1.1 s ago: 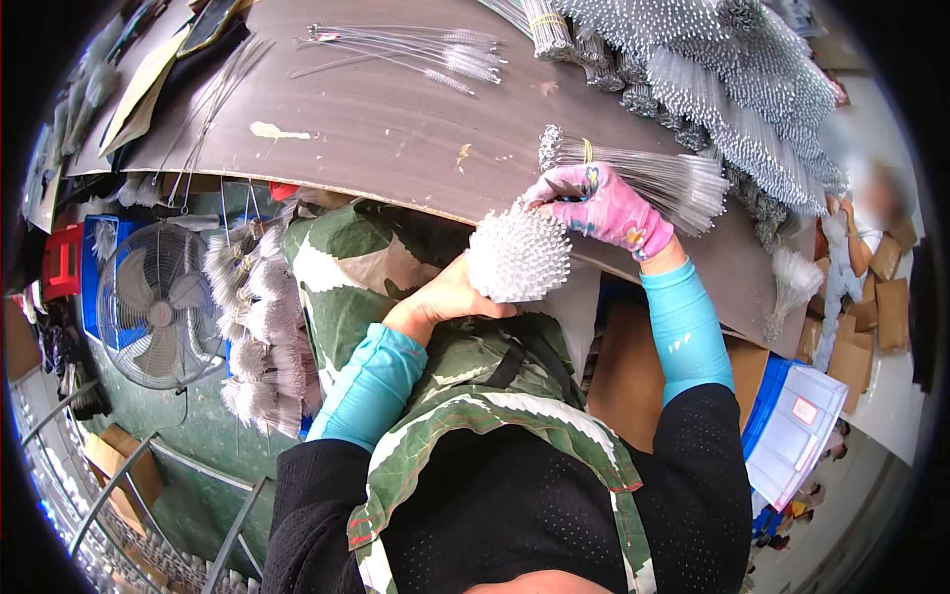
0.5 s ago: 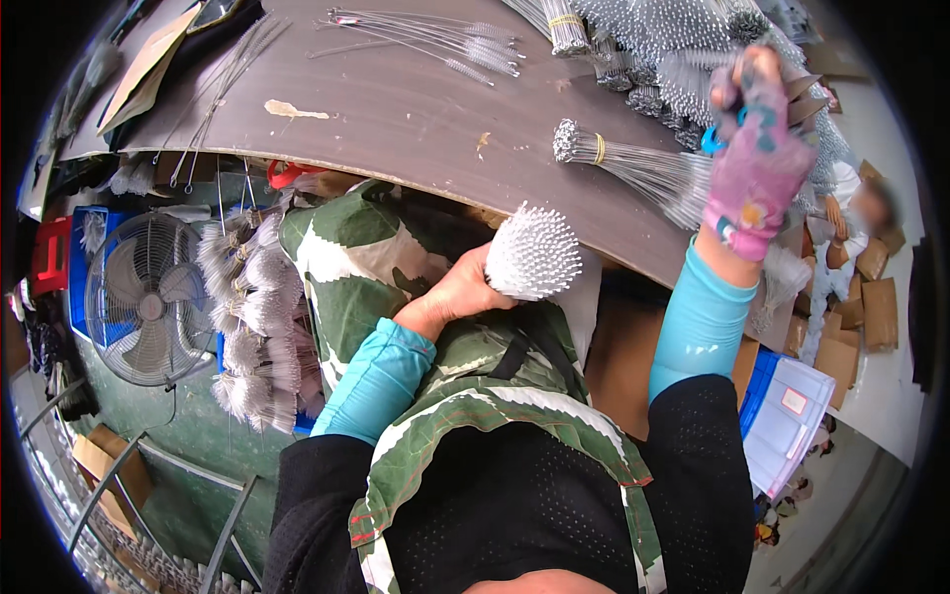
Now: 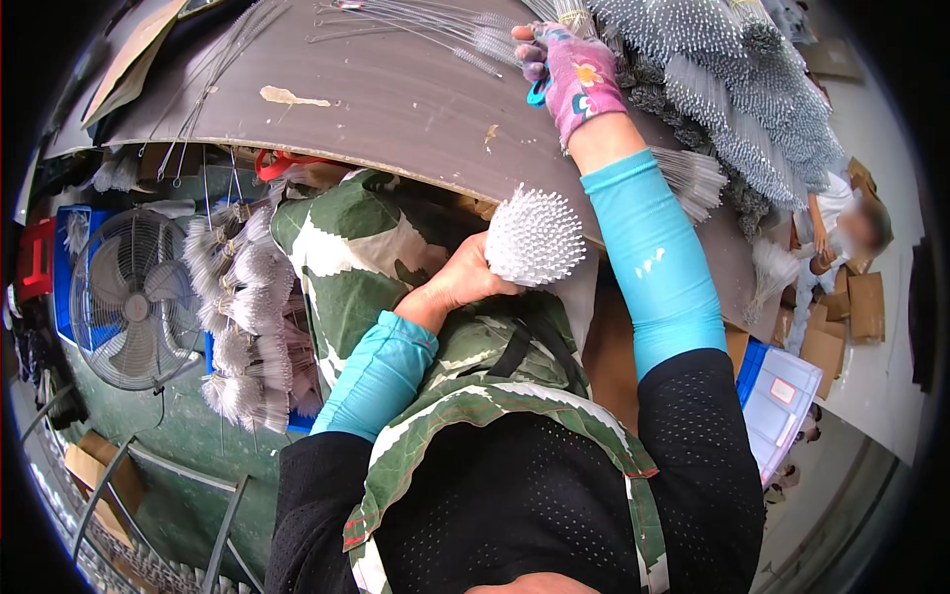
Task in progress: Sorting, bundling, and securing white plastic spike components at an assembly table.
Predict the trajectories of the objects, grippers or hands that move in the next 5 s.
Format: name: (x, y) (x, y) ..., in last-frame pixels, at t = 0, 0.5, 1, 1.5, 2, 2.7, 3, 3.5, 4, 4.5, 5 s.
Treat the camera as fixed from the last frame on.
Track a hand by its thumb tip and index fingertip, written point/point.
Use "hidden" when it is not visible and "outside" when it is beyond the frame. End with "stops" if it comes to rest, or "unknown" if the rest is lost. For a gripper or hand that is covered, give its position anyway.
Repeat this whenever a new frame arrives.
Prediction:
bundle of white bristle brushes: (533, 239) (531, 241) (530, 232) (536, 243) (536, 243) (556, 241) (546, 240) (535, 249) (534, 258) stops
blue-handled snips: (537, 86) (542, 172) (535, 121) (528, 80) (632, 213) (601, 276) (591, 281) (575, 291) (610, 278) (593, 268) (593, 266)
single thin wire brush: hidden (518, 187) (614, 87) (451, 29) hidden hidden hidden hidden hidden hidden hidden
left hand: (523, 288)/(533, 250) (520, 288)/(528, 253) (522, 288)/(529, 239) (530, 290)/(538, 248) (529, 290)/(537, 250) (534, 287)/(545, 258) (535, 288)/(534, 236) (528, 259)/(523, 225) stops
right hand: (538, 27)/(523, 31) (525, 194)/(523, 181) (698, 44)/(682, 39) (550, 35)/(536, 33) (606, 179)/(589, 173) (566, 301)/(594, 201) (539, 280)/(586, 211) (552, 289)/(597, 222) (594, 286)/(602, 256) (572, 280)/(593, 254) (572, 281)/(594, 253)

